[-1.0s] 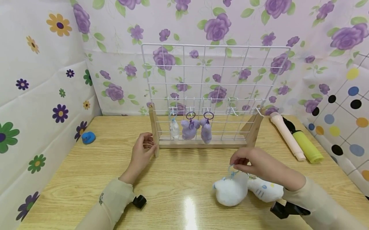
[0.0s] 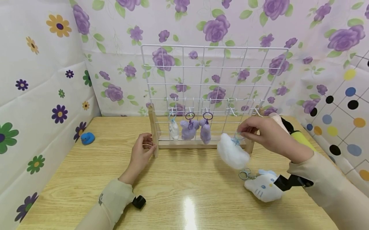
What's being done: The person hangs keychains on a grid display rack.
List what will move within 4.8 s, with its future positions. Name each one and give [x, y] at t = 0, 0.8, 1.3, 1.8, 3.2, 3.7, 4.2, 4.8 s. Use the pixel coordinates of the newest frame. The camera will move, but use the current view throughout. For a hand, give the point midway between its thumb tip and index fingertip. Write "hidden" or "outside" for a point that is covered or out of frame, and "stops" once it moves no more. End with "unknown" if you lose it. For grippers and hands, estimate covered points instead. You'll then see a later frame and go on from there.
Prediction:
white plush cat keychain: [233, 151] [236, 137] [233, 134] [231, 135] stops
right hand: [236, 134] [236, 116] [233, 113] [231, 115] [236, 114] [242, 130] [240, 148] [238, 164]

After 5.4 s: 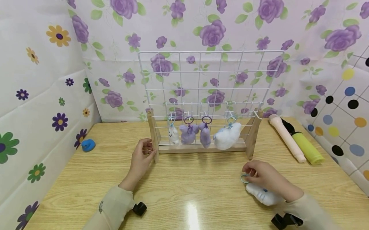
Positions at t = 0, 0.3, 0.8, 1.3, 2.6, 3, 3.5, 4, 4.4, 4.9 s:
white plush cat keychain: [266, 194] [263, 194] [263, 195] [265, 196] [266, 198] [268, 197] [272, 197] [262, 190] [253, 179] [254, 164]
right hand: [240, 174] [239, 176] [239, 177] [241, 177] [241, 180] [242, 177] [246, 170] [251, 165] [253, 157] [256, 144]

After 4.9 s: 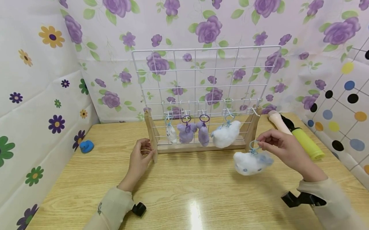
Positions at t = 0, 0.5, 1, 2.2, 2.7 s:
white plush cat keychain: [251, 163] [251, 150] [254, 138] stops
right hand: [255, 142] [258, 129] [259, 117] [256, 116] [255, 117]

